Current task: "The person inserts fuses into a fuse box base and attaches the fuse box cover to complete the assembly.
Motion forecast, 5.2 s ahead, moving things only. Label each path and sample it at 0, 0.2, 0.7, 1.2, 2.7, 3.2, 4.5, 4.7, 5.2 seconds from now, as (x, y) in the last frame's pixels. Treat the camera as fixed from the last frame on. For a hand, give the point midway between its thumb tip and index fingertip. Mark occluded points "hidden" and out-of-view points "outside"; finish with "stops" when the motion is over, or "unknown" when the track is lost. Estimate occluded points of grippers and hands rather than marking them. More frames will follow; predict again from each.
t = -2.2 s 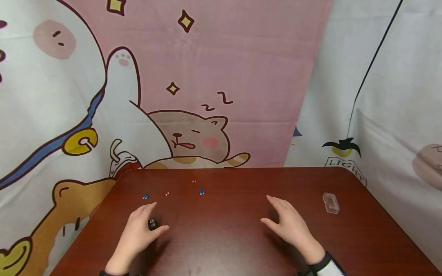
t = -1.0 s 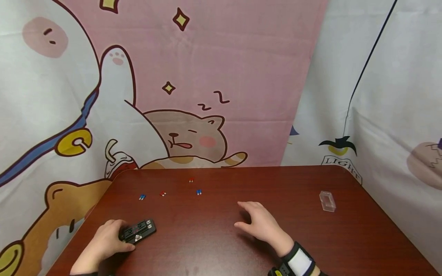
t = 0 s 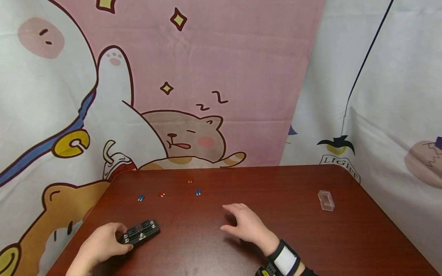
black fuse box base: (140, 234) (149, 230) (182, 221) (207, 219) (236, 211) stops
left hand: (127, 244) (135, 240) (169, 229) (195, 226) (225, 215) (225, 216) (203, 190) (200, 190) (197, 191)
right hand: (221, 220) (219, 220) (214, 221) (218, 220) (245, 215) stops

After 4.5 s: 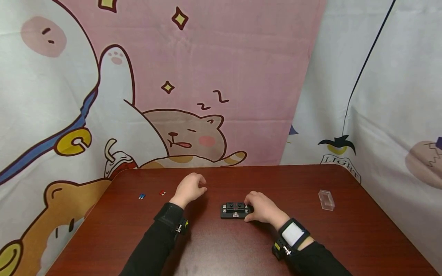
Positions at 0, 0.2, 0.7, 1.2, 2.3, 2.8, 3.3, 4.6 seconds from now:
blue blade fuse: (199, 191) (199, 191) (199, 191) (199, 191) (200, 191) (205, 188) (220, 190) hidden
left hand: (204, 189) (200, 188) (198, 190) (197, 191) (196, 192) (202, 188) (219, 191) (239, 202)

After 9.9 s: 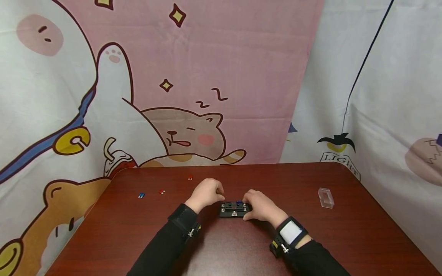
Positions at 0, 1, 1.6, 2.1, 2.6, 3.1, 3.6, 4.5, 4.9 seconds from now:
red blade fuse: (162, 192) (162, 192) (162, 192) (162, 192) (163, 191) (164, 191) hidden hidden (185, 184)
left hand: (222, 199) (176, 185) (158, 191) (157, 193) (158, 193) (158, 192) (157, 194) (166, 188) (180, 184)

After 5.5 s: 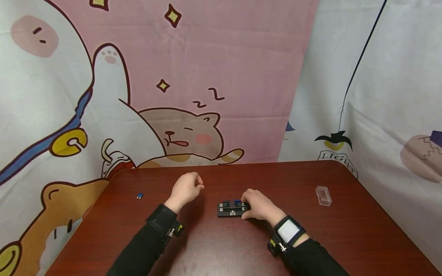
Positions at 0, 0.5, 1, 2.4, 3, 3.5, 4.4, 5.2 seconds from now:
red blade fuse: (200, 189) (216, 193) (231, 201) hidden hidden hidden hidden hidden
left hand: (200, 188) (214, 193) (228, 200) (238, 207) stops

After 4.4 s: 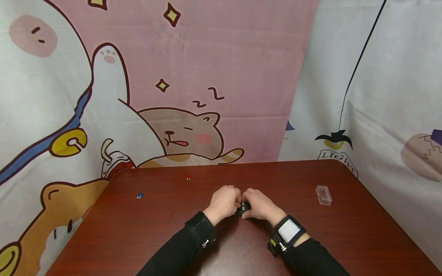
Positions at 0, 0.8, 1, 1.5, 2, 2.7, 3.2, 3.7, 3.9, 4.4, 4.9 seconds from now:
left hand: (239, 206) (239, 207) (239, 207) (238, 206) (222, 192) (198, 177) (189, 174) (187, 176) (187, 176) (186, 177) (186, 179)

